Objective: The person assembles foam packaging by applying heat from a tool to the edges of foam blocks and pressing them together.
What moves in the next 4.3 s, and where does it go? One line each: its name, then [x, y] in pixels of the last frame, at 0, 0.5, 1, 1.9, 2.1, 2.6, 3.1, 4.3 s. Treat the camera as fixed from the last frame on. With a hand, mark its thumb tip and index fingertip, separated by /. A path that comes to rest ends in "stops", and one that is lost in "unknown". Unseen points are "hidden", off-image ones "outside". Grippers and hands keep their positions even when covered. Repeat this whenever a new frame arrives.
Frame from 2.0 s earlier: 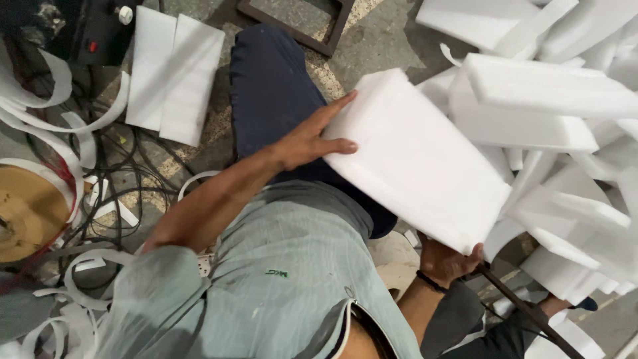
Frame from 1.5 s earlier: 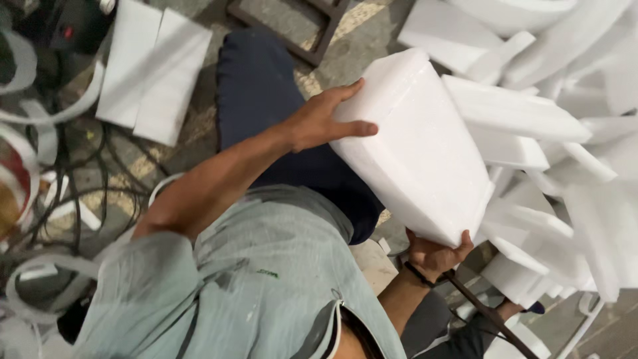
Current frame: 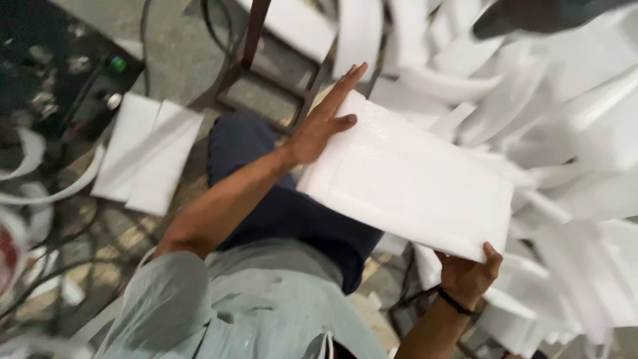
hollow white foam box: [409, 179] [375, 239] [379, 244] [380, 247] [366, 248] [366, 241] [359, 229] hidden
left hand: [358, 119]/[360, 69] [315, 193]/[317, 163] [307, 207]/[315, 167] [284, 161]/[321, 173] [281, 165]/[313, 180] [316, 156]/[318, 165] [310, 153]/[314, 162] [293, 245]/[308, 214]
right hand: [491, 244]/[482, 216] [450, 297]/[448, 269] [448, 311]/[448, 287] [456, 326]/[465, 292] [461, 328]/[453, 290] [430, 301]/[440, 278] [421, 280]/[435, 265] [552, 150]/[549, 135]

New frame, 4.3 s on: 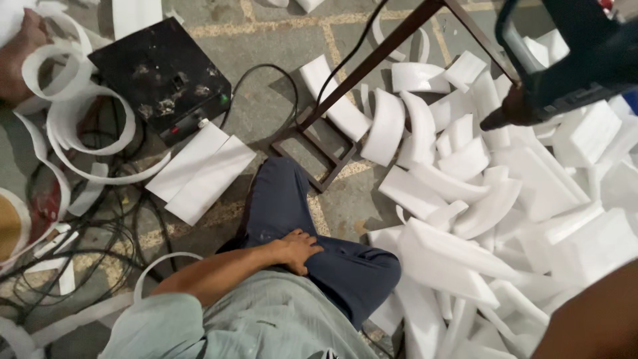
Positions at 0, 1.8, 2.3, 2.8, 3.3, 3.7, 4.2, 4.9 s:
U-shaped white foam sleeve: hidden [421, 223] [381, 233] [280, 198] [330, 249] [350, 245] [384, 229] [350, 222]
rectangular white foam end panel: hidden hidden [448, 307] [459, 300] [448, 297] [495, 337] [373, 289] [390, 285]
left hand: [300, 276]/[319, 251] [358, 261]/[379, 205] [339, 256]/[398, 224] [392, 242]/[404, 208] [388, 270]/[424, 200] [385, 261]/[447, 186] [377, 284]/[441, 236] [365, 303]/[431, 242]
right hand: [539, 212]/[537, 202] [388, 269]/[390, 257] [368, 281]/[359, 270] [395, 302]/[409, 316] [397, 291]/[413, 301] [432, 354]/[448, 350] outside/[453, 273] [382, 303]/[424, 261]

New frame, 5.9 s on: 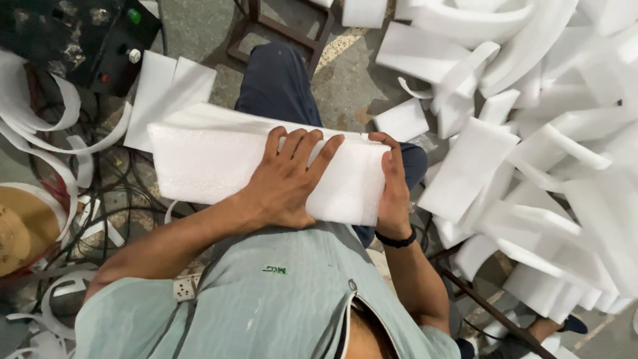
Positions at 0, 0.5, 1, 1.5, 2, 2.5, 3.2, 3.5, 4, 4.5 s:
U-shaped white foam sleeve: [267, 168] [277, 161] [293, 129] [303, 114] [301, 81] [308, 38] [300, 96] [424, 111] [420, 173] [382, 176]
rectangular white foam end panel: [379, 175] [384, 176] [394, 145] [413, 130] [421, 91] [441, 24] [434, 108] [515, 93] hidden hidden
left hand: [316, 213]/[336, 136] [325, 215]/[355, 137] [341, 180]/[368, 98] [357, 168]/[392, 77] [364, 134]/[386, 29] [374, 75]/outside [365, 155]/[394, 65] [428, 175]/[430, 65] [397, 144]/[341, 88] [342, 129]/[291, 105]
right hand: [391, 154]/[371, 139] [397, 154]/[381, 131] [410, 110]/[388, 99] [428, 89]/[415, 70] [436, 49]/[412, 40] outside [450, 69]/[435, 40] [562, 217]/[594, 179] [411, 249]/[437, 243] [391, 265]/[448, 259]

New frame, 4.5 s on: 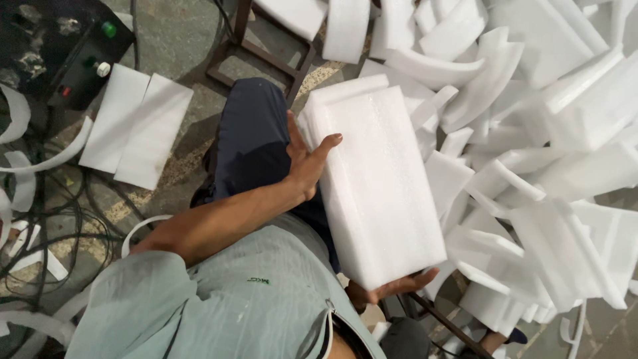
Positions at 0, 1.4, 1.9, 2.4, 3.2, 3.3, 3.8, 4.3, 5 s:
U-shaped white foam sleeve: [377, 184] [422, 257] [406, 250] [384, 211] [387, 215] [380, 220] [378, 225] [387, 219] [383, 219]
small white foam end panel: hidden [356, 116] [369, 109] [326, 166] [329, 172] [317, 185] [317, 192] [328, 181] [320, 183]
left hand: [339, 138]/[286, 115] [354, 132]/[375, 128] [341, 144]/[364, 101] [321, 208]/[348, 130] [342, 199]/[354, 144] [340, 198]/[352, 141] [320, 227]/[361, 150] [333, 221]/[370, 164] [326, 217]/[353, 166]
right hand: [386, 272]/[440, 265] [462, 302]/[472, 308] [463, 306]/[465, 306] [456, 287]/[444, 274] [457, 267]/[470, 255] [452, 262]/[464, 248] [441, 241]/[431, 241] [438, 230]/[429, 234] [434, 224]/[428, 229]

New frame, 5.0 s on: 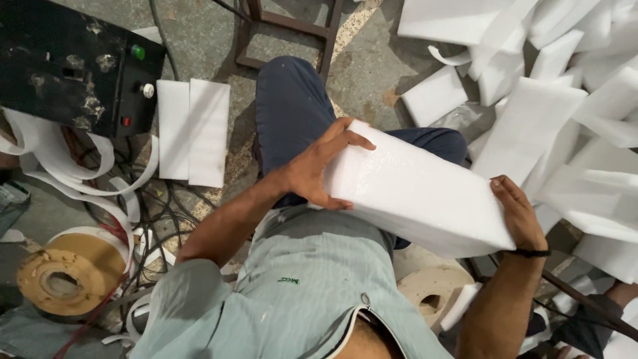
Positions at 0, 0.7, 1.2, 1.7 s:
U-shaped white foam sleeve: [421, 191] [420, 189] [416, 181] [458, 118]
small white foam end panel: [341, 165] [342, 159] [333, 147] [388, 71]
left hand: [346, 206]/[368, 146] [353, 211]/[352, 109] [361, 164]/[355, 108] [404, 55]/[409, 20]
right hand: [495, 183]/[487, 189] [499, 184]/[491, 192] [505, 189]/[496, 193] [569, 128]/[557, 132]

